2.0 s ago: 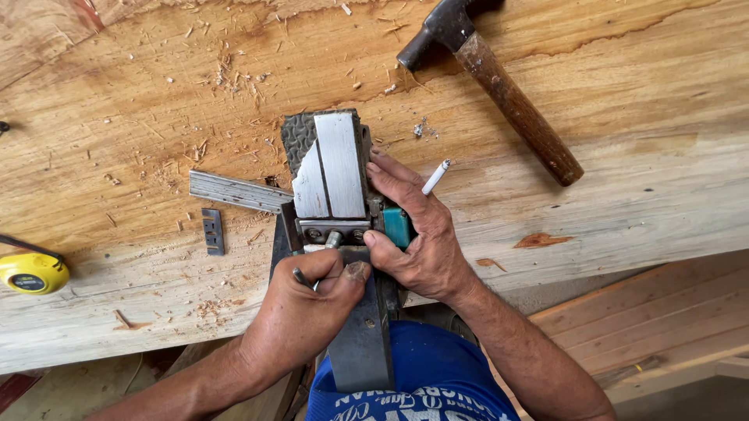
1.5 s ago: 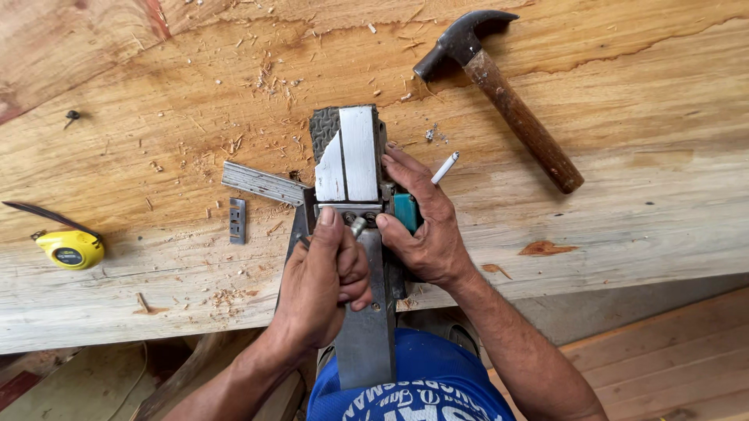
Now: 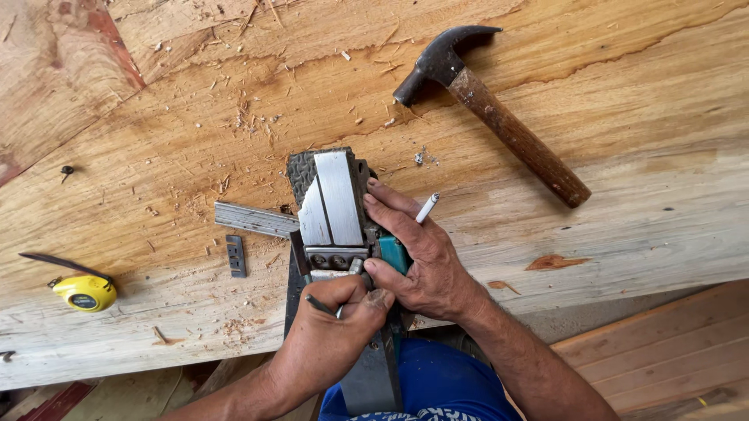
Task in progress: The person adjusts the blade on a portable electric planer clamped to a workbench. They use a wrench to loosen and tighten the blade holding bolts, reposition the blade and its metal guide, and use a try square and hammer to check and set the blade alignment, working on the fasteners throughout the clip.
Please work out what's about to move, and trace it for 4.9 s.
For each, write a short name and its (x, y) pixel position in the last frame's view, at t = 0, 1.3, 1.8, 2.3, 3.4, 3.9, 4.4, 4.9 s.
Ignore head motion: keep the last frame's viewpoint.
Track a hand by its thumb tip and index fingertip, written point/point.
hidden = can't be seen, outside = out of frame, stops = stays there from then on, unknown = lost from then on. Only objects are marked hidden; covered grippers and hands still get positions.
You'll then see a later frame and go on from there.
T-handle socket wrench: (335, 295) (296, 271) (296, 280) (293, 277) (310, 281) (320, 285) (328, 287) (310, 276)
left hand: (388, 296)/(349, 325) (265, 246)/(300, 287) (334, 263)/(332, 297) (324, 255)/(325, 298) (315, 251)/(324, 308) (362, 277)/(355, 306) (368, 290)/(349, 318) (342, 259)/(334, 304)
right hand: (371, 265)/(366, 203) (359, 249)/(367, 192) (362, 255)/(369, 199) (363, 250)/(371, 197) (359, 253)/(368, 200) (360, 256)/(366, 202) (365, 262)/(371, 203) (364, 242)/(369, 190)

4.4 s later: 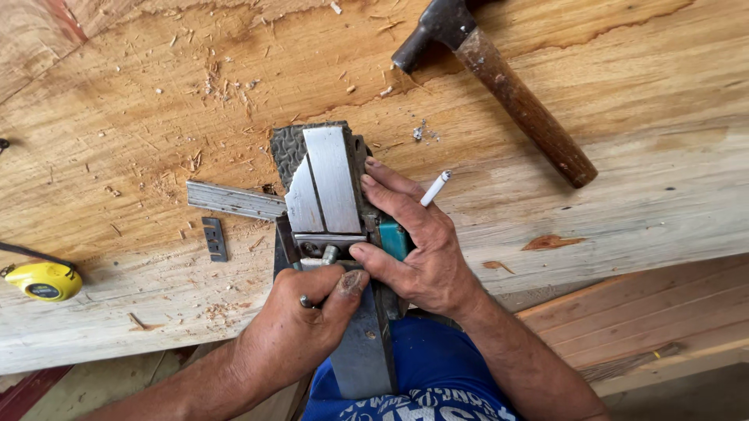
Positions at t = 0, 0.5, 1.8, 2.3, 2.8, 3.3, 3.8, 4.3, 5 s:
T-handle socket wrench: (318, 278) (300, 279) (308, 290) (297, 298) (274, 274) (276, 276) (271, 280) (297, 272) (304, 280)
left hand: (362, 281)/(342, 310) (334, 249)/(325, 296) (321, 244)/(339, 296) (350, 246)/(368, 285) (258, 237)/(294, 287) (328, 249)/(325, 293) (312, 238)/(309, 284) (290, 228)/(314, 285) (340, 253)/(341, 295)
right hand: (359, 252)/(365, 188) (357, 230)/(363, 173) (352, 245)/(358, 186) (356, 239)/(365, 183) (366, 233)/(372, 178) (365, 240)/(369, 185) (363, 232)/(368, 175) (362, 234)/(367, 178) (360, 241)/(367, 184)

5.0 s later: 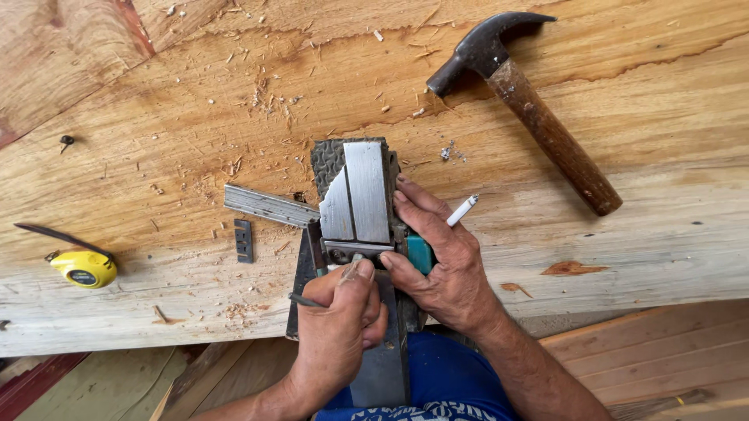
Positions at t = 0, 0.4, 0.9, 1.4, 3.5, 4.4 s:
T-handle socket wrench: (330, 288) (325, 284) (195, 260) (168, 285) stops
electric planer: (367, 267) (366, 258) (385, 269) stops
left hand: (362, 266)/(360, 307) (370, 240)/(375, 273) (237, 235)/(225, 235) (347, 400)/(335, 377) (415, 302)/(424, 268) (339, 265)/(341, 246)
right hand: (383, 256)/(394, 201) (387, 236)/(398, 187) (510, 280)/(512, 240) outside/(371, 408) unknown

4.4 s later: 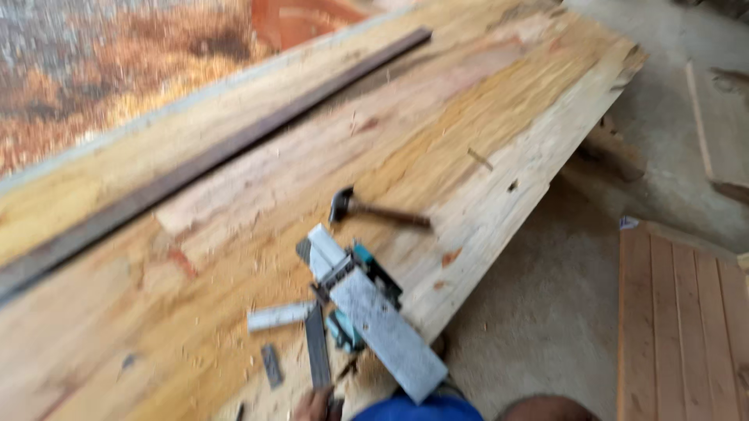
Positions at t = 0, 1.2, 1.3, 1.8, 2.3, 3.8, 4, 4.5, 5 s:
left hand: (342, 395)/(335, 377) (371, 386)/(361, 373) (369, 382)/(359, 369) (368, 380)/(359, 368) (365, 384)/(355, 372) (322, 279)/(320, 280) (319, 280)/(312, 283) (315, 279)/(313, 283) (320, 275)/(316, 276)
right hand: (509, 419)/(474, 370) (377, 281)/(370, 251) (376, 279)/(370, 252) (375, 276)/(370, 251) (379, 277)/(374, 253) (335, 273)/(337, 263) (329, 271)/(330, 265) (330, 273)/(331, 266) (338, 263)/(341, 257)

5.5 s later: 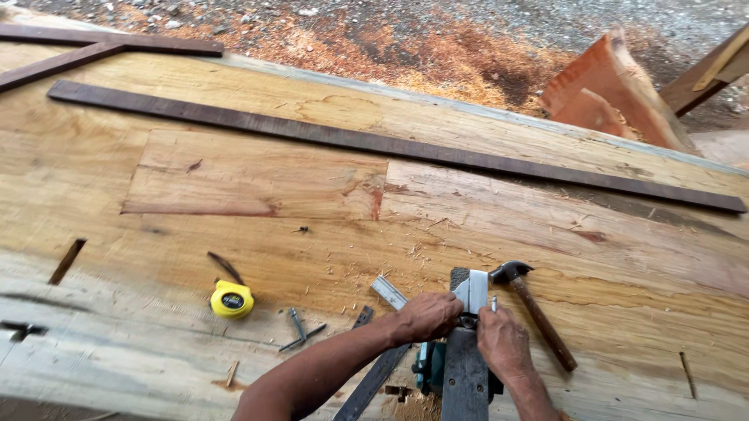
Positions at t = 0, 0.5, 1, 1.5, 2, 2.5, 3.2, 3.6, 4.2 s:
right hand: (481, 319)/(484, 320) (487, 330)/(487, 327) (481, 330)/(482, 331) (481, 329)/(487, 330) (482, 332)/(483, 333) (478, 327)/(480, 328) (476, 334)/(479, 326) (475, 326)/(476, 319) (478, 326)/(478, 324)

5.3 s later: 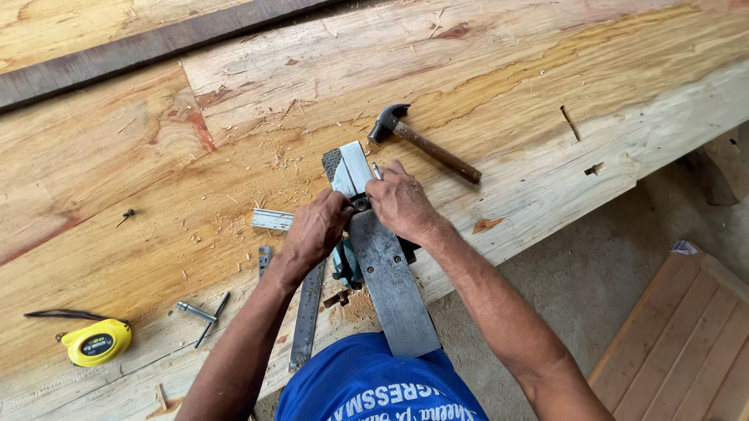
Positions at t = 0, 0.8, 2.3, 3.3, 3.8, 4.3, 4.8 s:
small slotted metal blade plate: (264, 260) (264, 260) (264, 260) (264, 260) (261, 270) (260, 273) (324, 210)
left hand: (350, 209)/(339, 212) (353, 211)/(347, 210) (349, 244)/(353, 240) (351, 240)/(352, 238) (281, 289)/(266, 286) (265, 300)/(258, 299) (311, 236)/(316, 233)
right hand: (373, 200)/(378, 198) (378, 200)/(380, 198) (383, 232)/(382, 214) (391, 228)/(390, 216) (388, 224)/(389, 214) (385, 216)/(384, 208) (385, 220)/(383, 211)

